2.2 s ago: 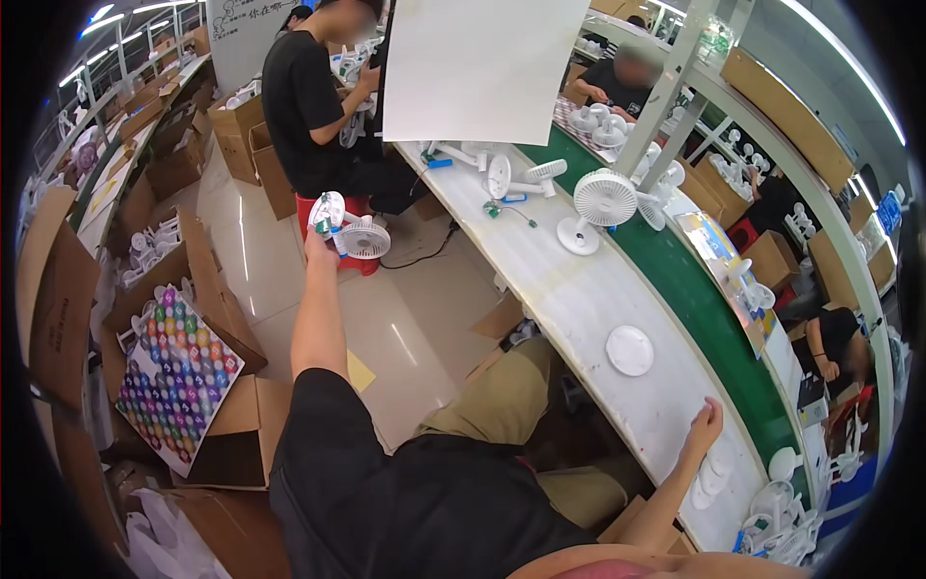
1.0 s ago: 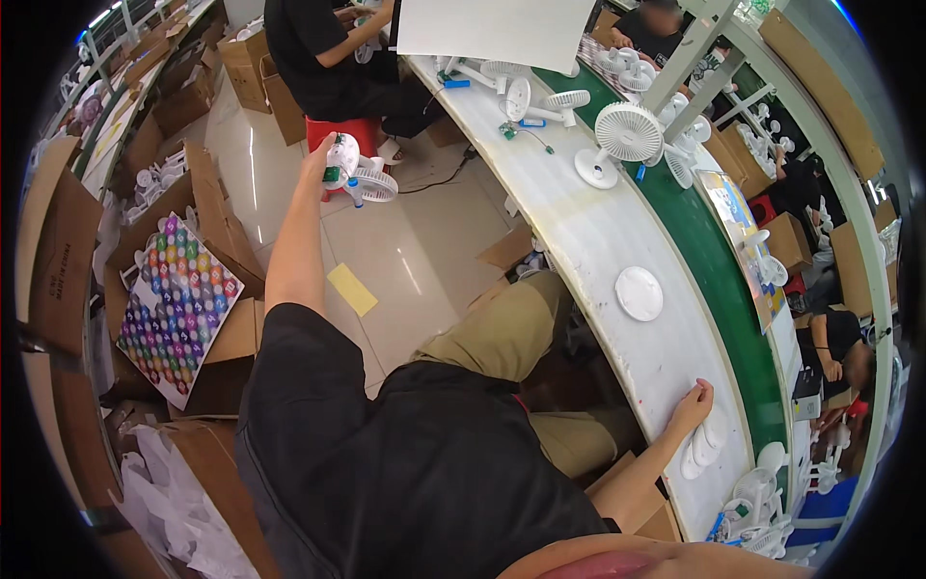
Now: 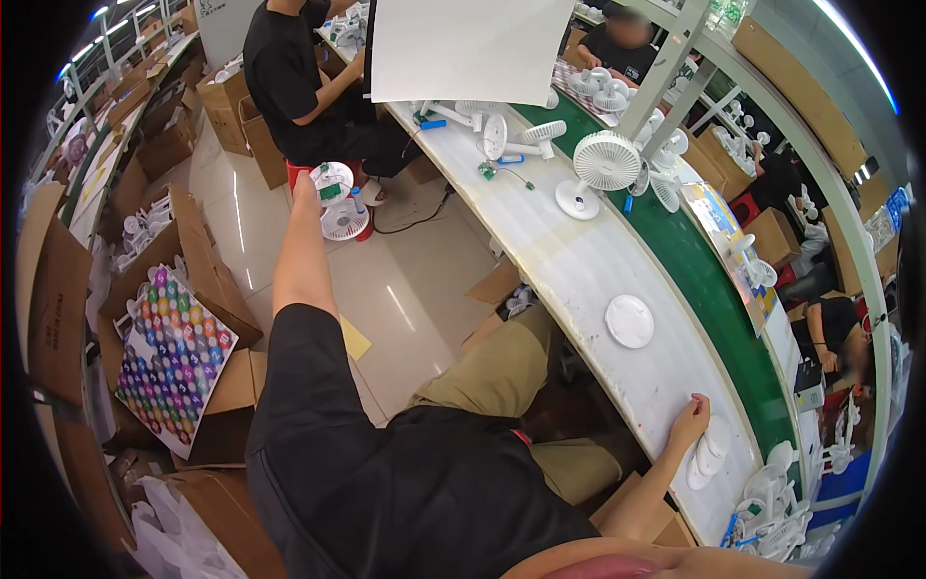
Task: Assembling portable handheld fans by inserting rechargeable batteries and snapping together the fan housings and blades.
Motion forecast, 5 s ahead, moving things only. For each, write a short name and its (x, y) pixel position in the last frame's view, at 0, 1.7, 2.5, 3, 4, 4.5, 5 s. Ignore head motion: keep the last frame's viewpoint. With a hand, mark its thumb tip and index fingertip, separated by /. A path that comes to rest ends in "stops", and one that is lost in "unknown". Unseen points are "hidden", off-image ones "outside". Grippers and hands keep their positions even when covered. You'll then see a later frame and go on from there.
white fan with round base: (667, 171) (667, 171) (667, 171) (667, 171) (668, 216) (694, 236) (743, 304)
blue cylindrical battery: (628, 204) (628, 204) (628, 204) (628, 204) (628, 204) (664, 264) hidden
left hand: (305, 171)/(318, 174) (397, 174)/(401, 172) (681, 253)/(687, 246) (607, 234)/(600, 235) (616, 257)/(609, 259) (614, 240)/(612, 241) (695, 331)/(709, 307)
right hand: (696, 403)/(693, 395) (678, 383)/(676, 376) (682, 394)/(680, 386) (677, 389)/(676, 383) (662, 217)/(668, 201) (702, 261)/(705, 248) (704, 341)/(714, 323)

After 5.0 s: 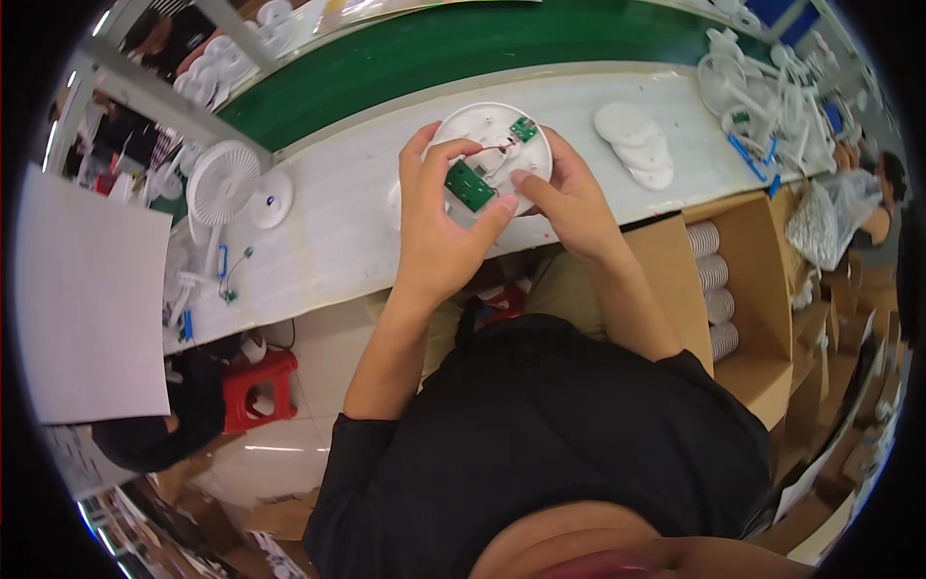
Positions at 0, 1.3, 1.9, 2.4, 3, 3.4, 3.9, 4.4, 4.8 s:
white fan with round base: (489, 156) (478, 135) (506, 115) (488, 110) (469, 117) (491, 105) (445, 101) (473, 142) (510, 166)
blue cylindrical battery: hidden (519, 192) (595, 89) (494, 110) (475, 101) (489, 84) (434, 100) (473, 147) (485, 197)
white round base cover: (395, 203) (395, 203) (395, 203) (395, 203) (395, 203) (438, 204) (537, 162) (570, 168) (569, 195)
left hand: (499, 202)/(478, 155) (440, 149)/(441, 139) (467, 139)/(463, 130) (456, 133)/(449, 126) (436, 107)/(428, 110) (451, 93)/(454, 89) (397, 117)/(397, 105) (429, 168)/(409, 134) (463, 218)/(438, 172)
right hand: (525, 179)/(510, 137) (526, 99)/(515, 83) (570, 132)/(579, 116) (524, 128)/(520, 114) (492, 235)/(470, 220) (460, 237)/(452, 224) (557, 182)/(558, 157) (596, 184)/(600, 140) (599, 213)/(613, 142)

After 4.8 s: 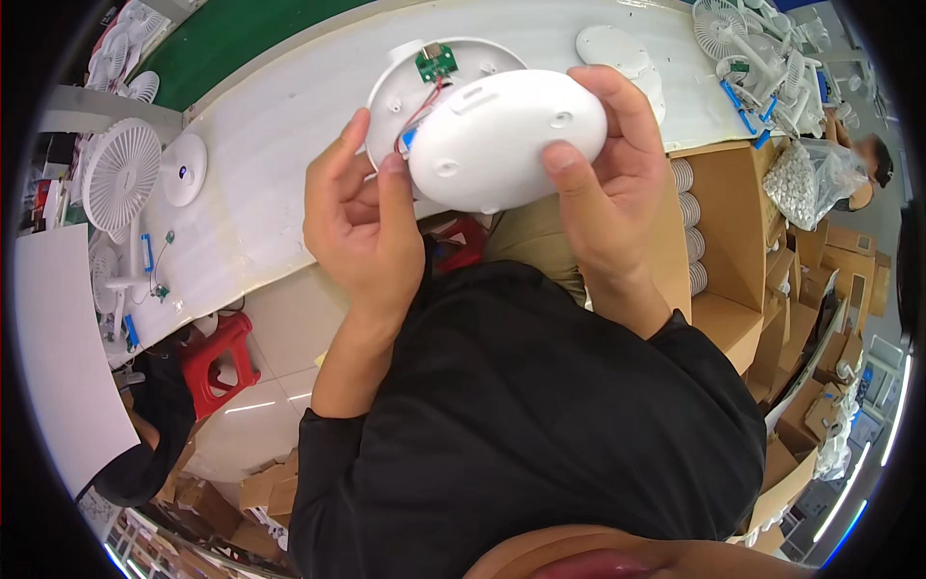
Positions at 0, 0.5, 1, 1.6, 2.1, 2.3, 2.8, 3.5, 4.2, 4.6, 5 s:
white fan with round base: (434, 101) (422, 87) outside outside (443, 149) (451, 178) (433, 137) (445, 133) (454, 140) (475, 155) (447, 164)
white round base cover: (506, 139) (438, 103) outside outside (422, 226) (377, 249) (373, 197) (375, 204) (371, 216) (359, 207) (356, 216)
left hand: (385, 165)/(352, 116) (413, 201)/(350, 136) (424, 158)/(339, 89) (461, 109)/(435, 63) (274, 149)/(352, 151) (228, 218)/(329, 193) (260, 154)/(332, 147) (262, 162)/(343, 167) (261, 166)/(352, 185) (293, 177)/(373, 176) (274, 178)/(369, 153)
right hand: (547, 153)/(565, 70) (494, 128)/(511, 60) (516, 76)/outside (522, 95)/(505, 21) (438, 251)/(442, 194) (444, 262)/(417, 182) (404, 211)/(360, 139) (404, 239)/(366, 145) (397, 258)/(363, 116) (416, 288)/(368, 120) (419, 285)/(365, 101)

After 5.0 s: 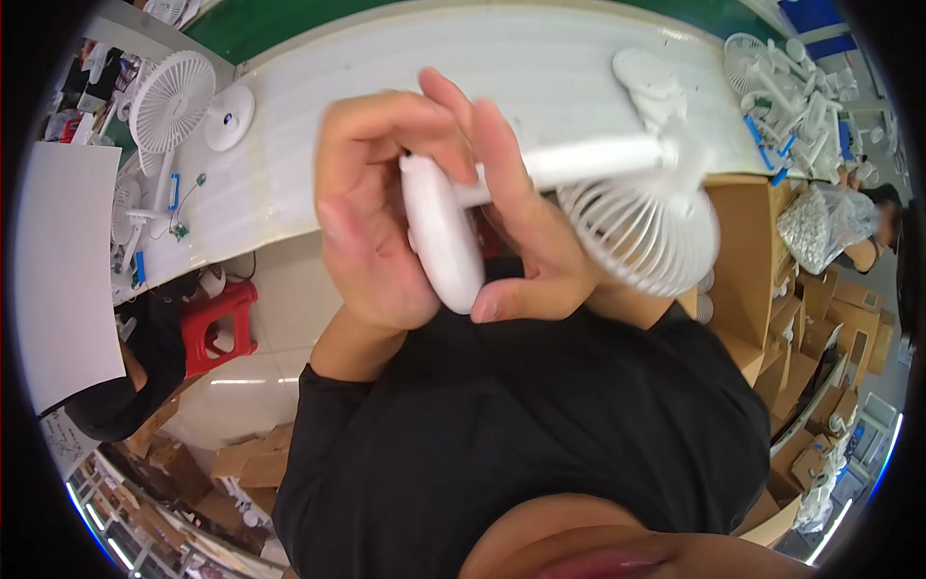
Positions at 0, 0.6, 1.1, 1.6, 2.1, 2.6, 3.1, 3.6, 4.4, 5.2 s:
white fan with round base: (543, 195) (485, 3) outside stops
white round base cover: (430, 236) (467, 57) outside stops
stack of white round covers: hidden hidden hidden (653, 263) (653, 263) (641, 259) (635, 276) (751, 184) (607, 79) (612, 34)
stack of white round covers: hidden hidden (683, 259) (683, 259) (683, 259) (683, 259) (683, 259) (683, 259) hidden (697, 239)
left hand: (328, 162)/(446, 158) (373, 76)/(377, 67) (312, 83)/(314, 76) (292, 46)/(296, 40) (259, 35)/(256, 43) (256, 38)/(253, 47) (275, 88)/(273, 90) (308, 94)/(304, 94) (312, 66)/(310, 66) (570, 68)/(570, 7)
right hand: (458, 313)/(446, 96) (491, 75)/(483, 42) (585, 35)/(578, 15) (692, 249)/(691, 247) (632, 251)/(639, 249) (612, 261)/(620, 258) (632, 285)/(640, 277) (736, 211)/(756, 190) (620, 139)/(606, 108) (686, 241)/(692, 234)

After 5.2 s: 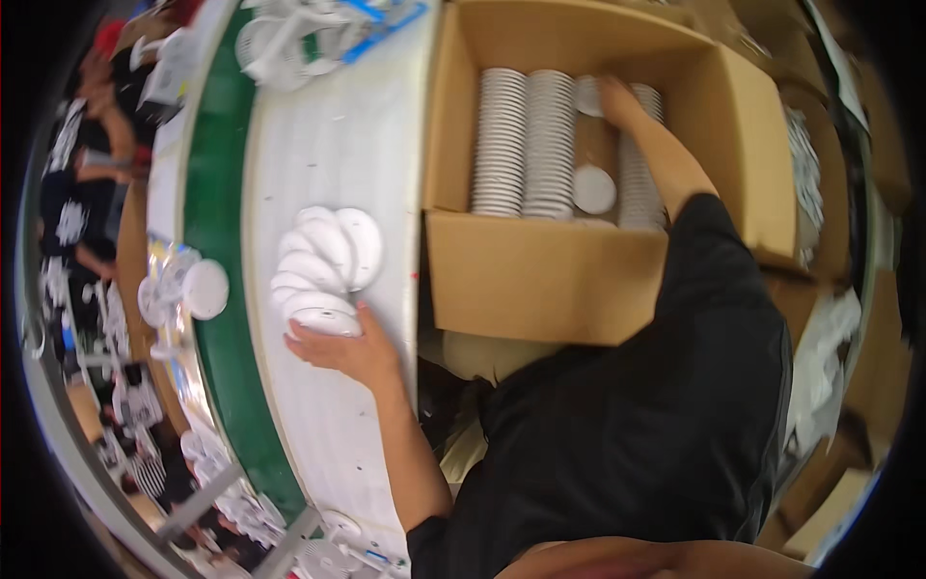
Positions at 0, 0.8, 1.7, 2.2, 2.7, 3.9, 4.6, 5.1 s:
stack of white round covers: (314, 289) (350, 323) (355, 397) (361, 447) stops
stack of white round covers: (592, 96) (619, 120) (398, 382) (355, 480) stops
white fan with open base: hidden hidden hidden (301, 538) (301, 538) (300, 517) (292, 518) outside
blue cylindrical battery: hidden hidden hidden hidden hidden (330, 466) (300, 430) (424, 515)
left hand: (357, 314)/(295, 325) (410, 296)/(345, 307) outside unknown
right hand: (594, 96)/(587, 84) (643, 107)/(633, 81) (452, 263)/(394, 278) (469, 379)/(434, 388) (413, 335)/(402, 334) (444, 338)/(435, 340) (436, 352)/(428, 354) (363, 520)/(342, 528)

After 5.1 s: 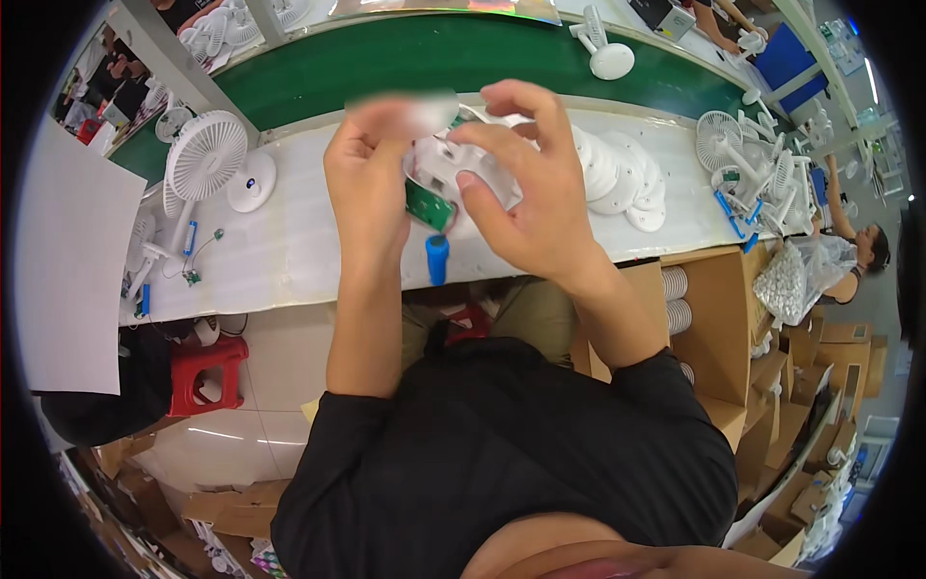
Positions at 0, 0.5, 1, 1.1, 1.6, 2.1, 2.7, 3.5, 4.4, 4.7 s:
white fan with open base: (451, 162) (490, 222) (464, 184) (463, 186) (408, 219) (448, 168) (483, 143) (449, 179) (480, 180) (471, 196)
blue cylindrical battery: (437, 259) (494, 243) (450, 256) (456, 254) (474, 244) (482, 207) (455, 163) (410, 162) (398, 173) (404, 195)
white round base cover: (555, 158) (555, 158) (555, 158) (555, 158) (555, 158) (555, 158) (555, 158) (555, 158) (584, 164) (588, 201)
left hand: (405, 124)/(411, 101) (449, 170)/(459, 144) (420, 203)/(418, 194) (411, 205)/(409, 199) (413, 191)/(413, 180) (404, 171)/(406, 160) (393, 184)/(394, 176) (386, 166)/(374, 164) (361, 186)/(353, 160) (377, 214)/(356, 176)
right hand: (485, 168)/(471, 132) (480, 195)/(473, 180) (432, 197)/(425, 195) (427, 201)/(418, 201) (437, 170)/(426, 162) (519, 192)/(516, 176) (466, 177)/(472, 162) (443, 176)/(435, 150) (545, 172)/(548, 141) (592, 218)/(595, 181)

